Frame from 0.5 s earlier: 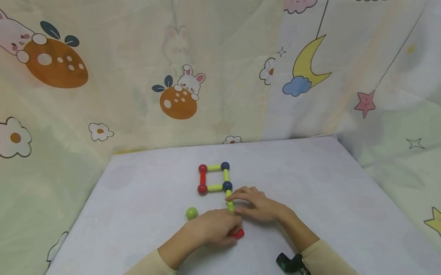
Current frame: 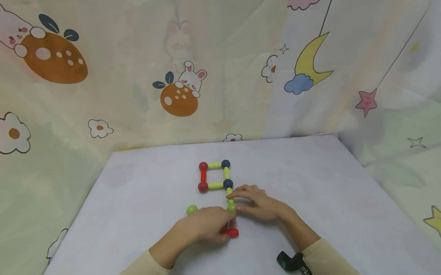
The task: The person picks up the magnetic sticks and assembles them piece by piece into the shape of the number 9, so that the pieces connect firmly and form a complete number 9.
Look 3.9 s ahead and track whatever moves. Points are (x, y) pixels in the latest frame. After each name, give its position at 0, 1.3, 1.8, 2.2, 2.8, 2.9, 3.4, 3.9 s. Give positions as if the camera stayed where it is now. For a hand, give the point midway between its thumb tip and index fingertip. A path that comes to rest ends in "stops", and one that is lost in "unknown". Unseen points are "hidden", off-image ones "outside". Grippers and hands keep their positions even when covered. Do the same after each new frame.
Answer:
red magnetic stick: (230, 232) (220, 213) stops
green magnetic ball: (192, 210) hidden hidden (193, 211) (196, 212) (198, 212) (202, 213) (203, 212)
left hand: (232, 236) (220, 215) (214, 213) (203, 217) (201, 216) (203, 216) (206, 217) (207, 217)
right hand: (233, 206) (233, 205) (230, 207) (224, 216) (229, 215) (229, 215) (227, 216) (225, 217)

